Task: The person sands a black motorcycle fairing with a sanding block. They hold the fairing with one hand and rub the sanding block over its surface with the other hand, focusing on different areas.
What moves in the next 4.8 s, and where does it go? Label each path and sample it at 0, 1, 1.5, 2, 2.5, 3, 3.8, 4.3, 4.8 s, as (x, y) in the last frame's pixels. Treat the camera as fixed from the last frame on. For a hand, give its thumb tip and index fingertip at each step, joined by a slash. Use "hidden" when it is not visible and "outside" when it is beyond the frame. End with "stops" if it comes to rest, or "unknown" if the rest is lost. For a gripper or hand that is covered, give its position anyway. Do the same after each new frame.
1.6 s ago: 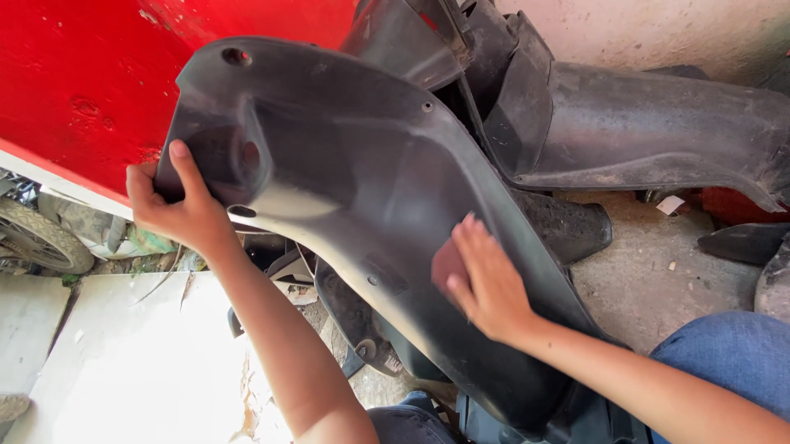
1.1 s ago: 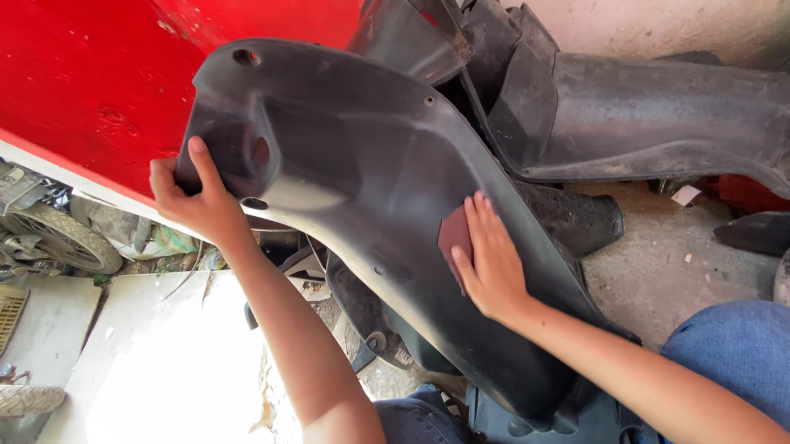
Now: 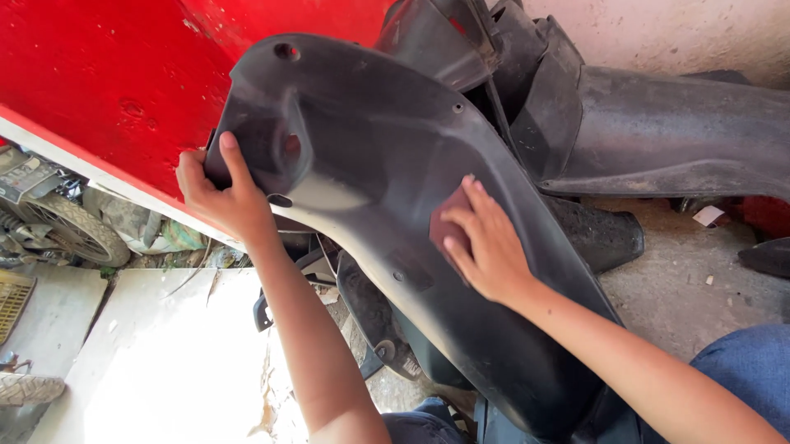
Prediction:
reddish-brown sanding block: (452, 223) (412, 223) (404, 241) (421, 241) (460, 233) (484, 245) (489, 255) (488, 277) (475, 290)
left hand: (224, 133)/(216, 165) (215, 136)/(213, 170) (224, 137)/(216, 169) (225, 137)/(217, 166) (221, 136)/(218, 170) (220, 133)/(218, 172) (214, 135)/(212, 174) (208, 138)/(209, 177) (207, 138)/(209, 175)
right hand: (444, 249)/(445, 223) (407, 239)/(413, 197) (397, 269)/(392, 229) (413, 274)/(410, 234) (451, 266)/(447, 226) (466, 279)/(472, 240) (477, 281)/(488, 241) (478, 294)/(491, 254) (469, 304)/(478, 264)

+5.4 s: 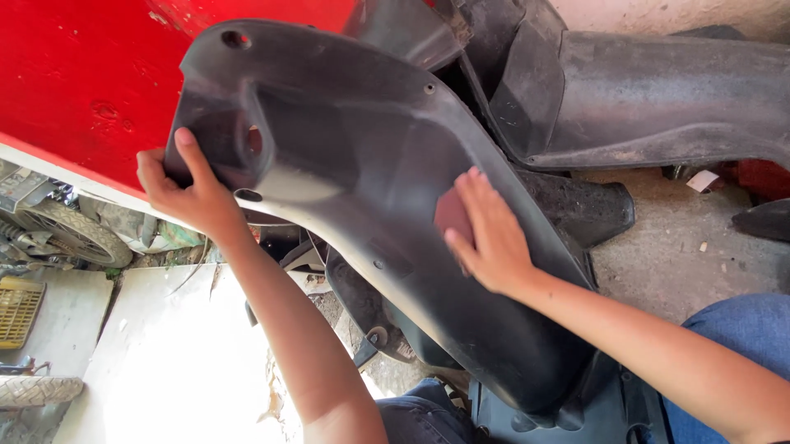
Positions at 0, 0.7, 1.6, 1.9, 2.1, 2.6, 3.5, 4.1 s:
reddish-brown sanding block: (456, 215) (430, 254) (392, 236) (409, 170) (379, 232) (384, 225) (434, 250) (457, 252)
left hand: (181, 130)/(182, 170) (182, 133)/(185, 169) (180, 138)/(184, 173) (178, 137)/(181, 166) (175, 133)/(179, 168) (177, 138)/(180, 169) (162, 139)/(172, 176) (162, 142)/(171, 179)
right hand: (442, 252)/(450, 197) (427, 275)/(432, 221) (395, 260)/(379, 211) (409, 179)/(424, 120) (382, 260)/(354, 228) (389, 253)/(365, 217) (441, 271)/(432, 229) (457, 263)/(466, 215)

